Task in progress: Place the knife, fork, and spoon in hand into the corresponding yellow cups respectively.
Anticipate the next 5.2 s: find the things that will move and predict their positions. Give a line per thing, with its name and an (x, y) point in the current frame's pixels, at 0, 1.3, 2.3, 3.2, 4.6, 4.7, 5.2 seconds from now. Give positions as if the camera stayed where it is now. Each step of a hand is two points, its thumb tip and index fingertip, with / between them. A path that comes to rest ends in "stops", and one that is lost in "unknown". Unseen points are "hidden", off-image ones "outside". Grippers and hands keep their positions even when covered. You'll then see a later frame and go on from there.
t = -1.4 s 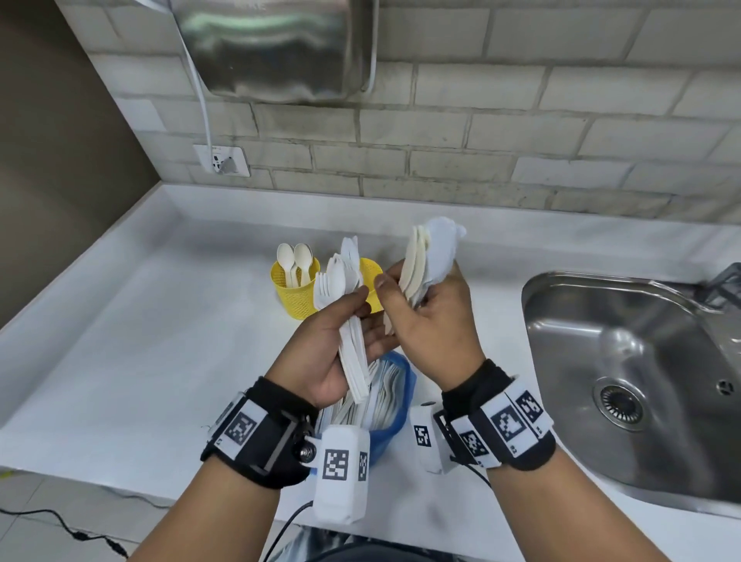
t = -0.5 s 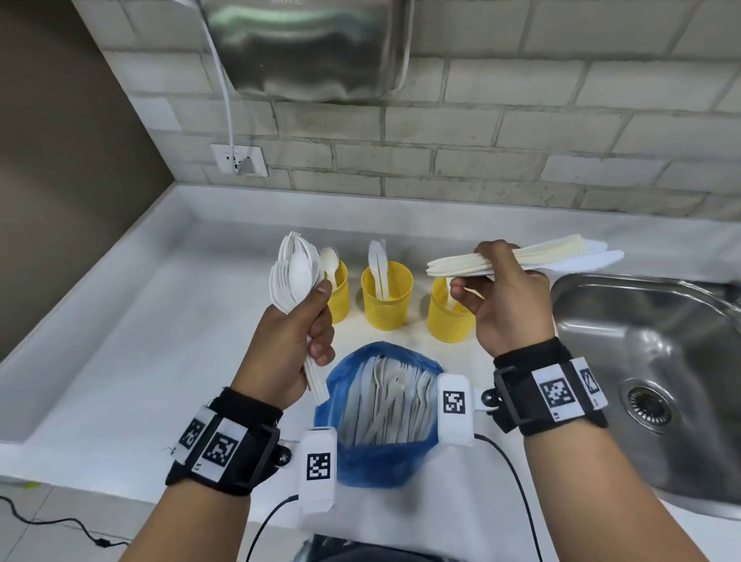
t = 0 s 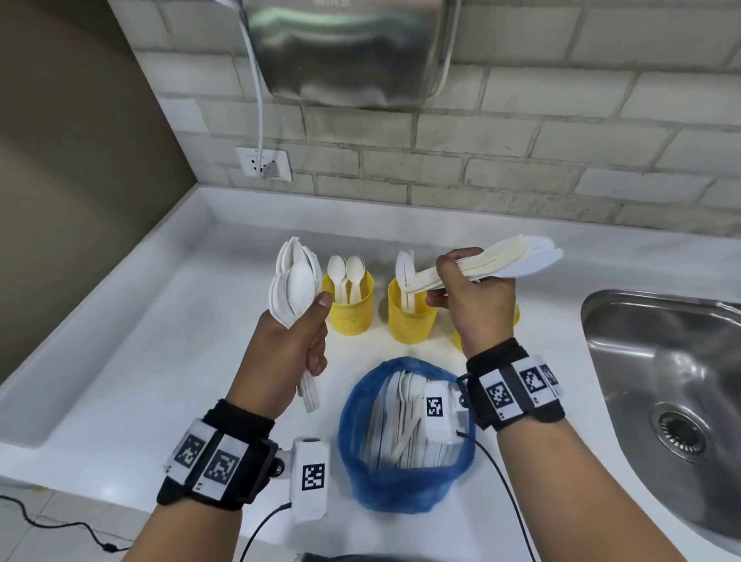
bunch of white plastic knives: (486, 263) (412, 261) (410, 268) stops
bunch of white plastic cutlery, mostly forks: (299, 311) (326, 313) (328, 309) (357, 317) (371, 322) (371, 321) (372, 311)
small bunch of white plastic spoons: (301, 290) (332, 299) (333, 297) (367, 304) (400, 282) (409, 280) (424, 290)
left hand: (325, 297)/(312, 329) (354, 305)/(344, 331) (354, 302)/(345, 333) (385, 318)/(384, 328) (396, 327)/(391, 327) (396, 326)/(391, 327) (392, 310)/(392, 326)
right hand: (442, 262)/(442, 263) (391, 278)/(412, 292) (404, 264)/(424, 246) (403, 281)/(388, 263) (424, 254)/(424, 257) (432, 249)/(434, 254) (428, 280)/(422, 280)

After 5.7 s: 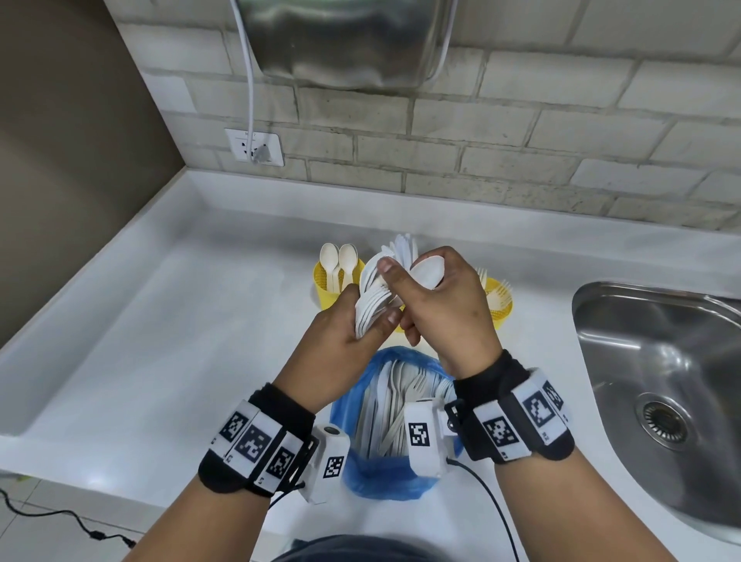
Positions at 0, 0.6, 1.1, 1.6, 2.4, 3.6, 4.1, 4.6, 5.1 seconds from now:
bunch of white plastic cutlery, mostly forks: (373, 304) (363, 300) (370, 293) (367, 291) (378, 290) (408, 328) (456, 343) (464, 335) (470, 352)
small bunch of white plastic spoons: (421, 278) (423, 272) (425, 288) (424, 285) (419, 292) (476, 278) (506, 289) (523, 291) (497, 295)
left hand: (392, 310)/(385, 297) (378, 305)/(377, 314) (388, 302)/(394, 282) (381, 302)/(370, 271) (383, 307)/(374, 279) (421, 299)/(445, 323) (480, 310)/(510, 346) (457, 280)/(465, 320) (463, 270)/(504, 298)
right hand: (385, 257)/(412, 269) (420, 264)/(419, 257) (388, 273)/(389, 293) (391, 271)/(393, 304) (399, 269)/(387, 270) (449, 274)/(448, 293) (486, 282)/(457, 294) (504, 288)/(480, 292) (472, 300)/(459, 292)

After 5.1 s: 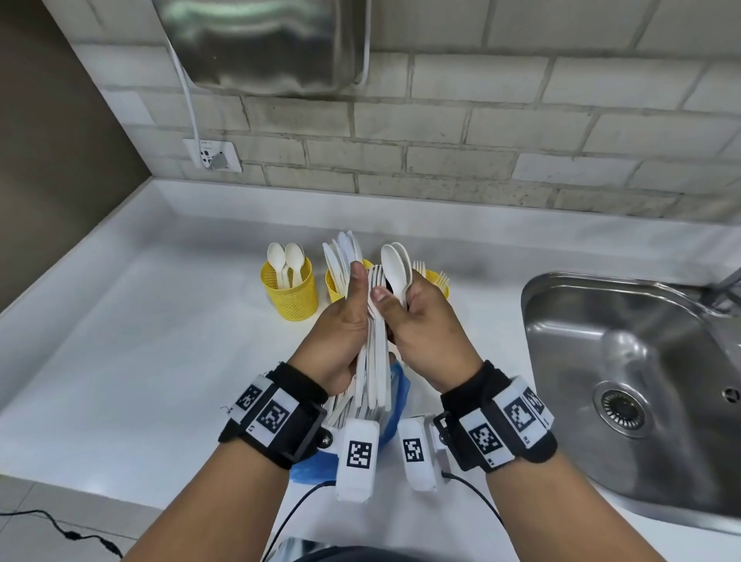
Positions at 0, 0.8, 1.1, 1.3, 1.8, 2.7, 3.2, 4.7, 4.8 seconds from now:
bunch of white plastic cutlery, mostly forks: (373, 336) (360, 319) (369, 299) (365, 287) (310, 273) (244, 285) (238, 292) (389, 280) (402, 281)
small bunch of white plastic spoons: (398, 282) (395, 275) (414, 257) (414, 250) (391, 250) (297, 235) hidden (281, 266) (281, 266)
left hand: (360, 259)/(408, 285) (410, 329)/(402, 311) (409, 332)/(388, 326) (390, 303)/(377, 312) (350, 297)/(357, 301) (250, 293)/(253, 310) (233, 287)/(265, 298) (365, 288)/(381, 293) (380, 287)/(394, 294)
right hand: (374, 287)/(364, 280) (361, 288)/(366, 286) (381, 265)/(382, 260) (376, 253)/(381, 246) (375, 222)/(369, 266) (282, 233)/(285, 242) (276, 259)/(284, 238) (370, 267)/(377, 268) (385, 269)/(390, 273)

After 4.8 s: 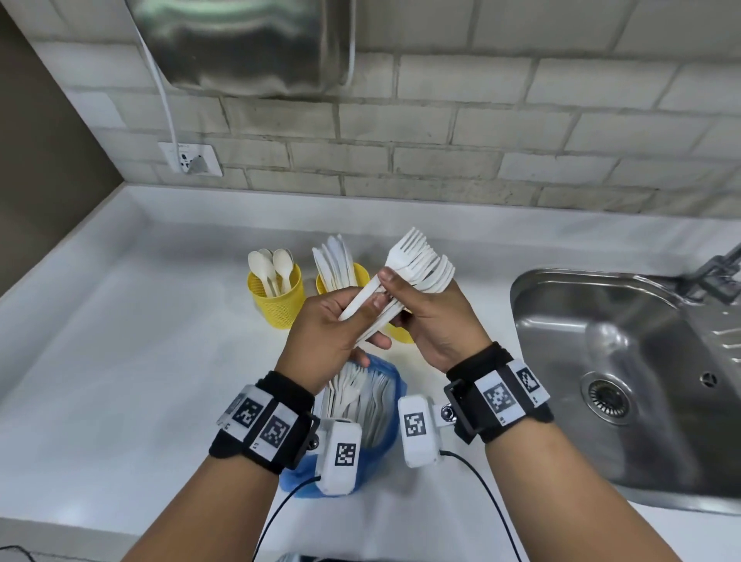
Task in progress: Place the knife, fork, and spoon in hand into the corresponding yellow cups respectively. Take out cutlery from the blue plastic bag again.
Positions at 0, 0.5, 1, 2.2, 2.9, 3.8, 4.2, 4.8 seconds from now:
bunch of white plastic cutlery, mostly forks: (398, 285) (436, 270) (443, 253) (403, 284) stops
bunch of mixed white plastic cutlery: hidden hidden hidden hidden (349, 405) (343, 388) stops
left hand: (379, 292)/(392, 299) (409, 272)/(419, 274) (371, 286)/(369, 276) (347, 312)/(355, 303) (340, 382)/(333, 386) (333, 415)/(314, 407) (346, 408)/(314, 390) (345, 408)/(312, 386)
right hand: (382, 274)/(388, 278) (424, 259)/(425, 262) (433, 245)/(434, 248) (417, 316)/(411, 316) (373, 369)/(373, 377) (346, 409)/(363, 414) (353, 406)/(363, 418) (358, 407)/(363, 432)

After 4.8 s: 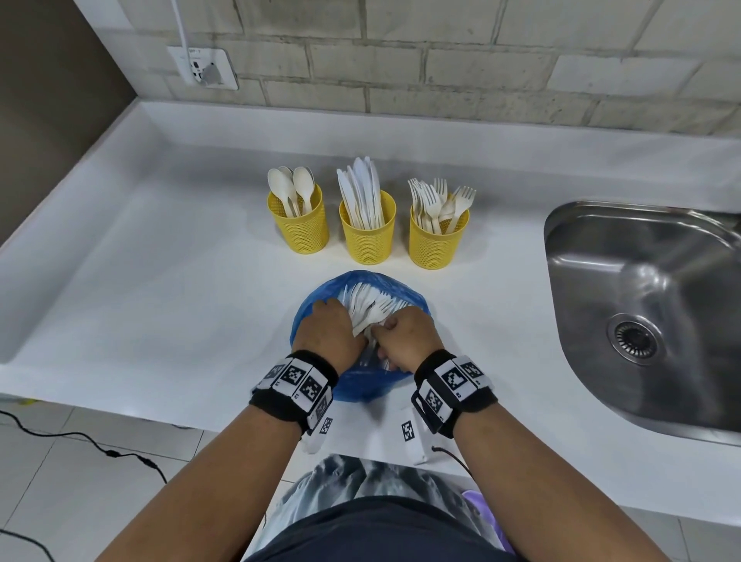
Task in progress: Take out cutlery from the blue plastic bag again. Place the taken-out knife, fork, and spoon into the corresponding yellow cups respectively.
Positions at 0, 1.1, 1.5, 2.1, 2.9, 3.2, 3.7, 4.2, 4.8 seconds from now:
bunch of mixed white plastic cutlery: (368, 313) (367, 308) (365, 306) (382, 302) (357, 278) (346, 268) (345, 240) (307, 222) (324, 219)
left hand: (365, 330)/(334, 308) (356, 333)/(335, 304) (358, 327)/(343, 316) (390, 339)/(370, 316) (392, 307)/(384, 287) (378, 271)/(369, 268) (378, 244)/(373, 236) (338, 227)/(340, 215) (359, 247)/(355, 229)
right hand: (379, 329)/(383, 351) (388, 325)/(394, 333) (379, 334)/(392, 329) (385, 320)/(384, 336) (367, 271)/(361, 264) (386, 267)/(378, 246) (339, 292)/(341, 278) (311, 293)/(320, 277) (325, 292)/(297, 245)

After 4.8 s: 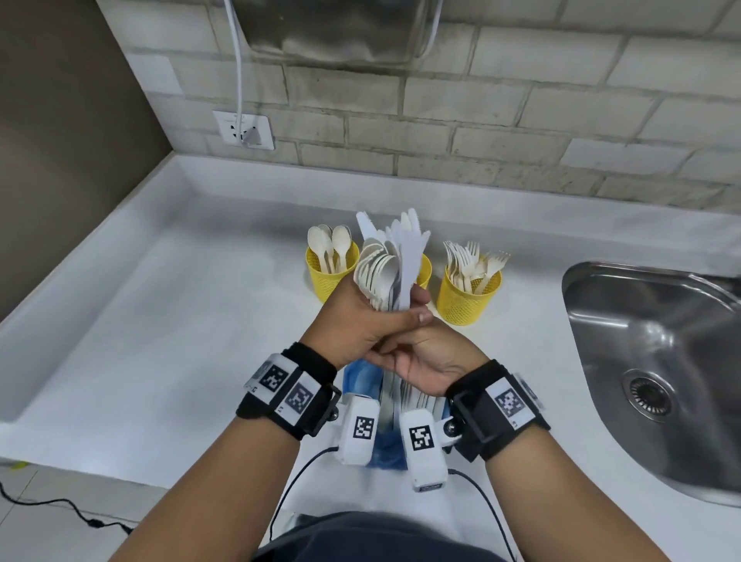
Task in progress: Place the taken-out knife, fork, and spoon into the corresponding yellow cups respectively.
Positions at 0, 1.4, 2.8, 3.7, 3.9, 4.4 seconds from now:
bunch of mixed white plastic cutlery: (388, 284) (358, 271) (354, 278) (366, 279) (366, 279) (376, 285)
few white plastic knives: hidden (392, 247) (388, 274) (486, 221) (523, 215) (455, 222)
left hand: (421, 312)/(413, 293) (378, 285)/(387, 273) (380, 294)/(384, 292) (388, 297)/(396, 293) (388, 299)/(397, 295) (393, 309)/(398, 308)
right hand: (378, 353)/(361, 308) (401, 239)/(400, 241) (396, 237)/(397, 228) (522, 191)/(507, 191) (548, 177)/(529, 180) (424, 221)/(420, 244)

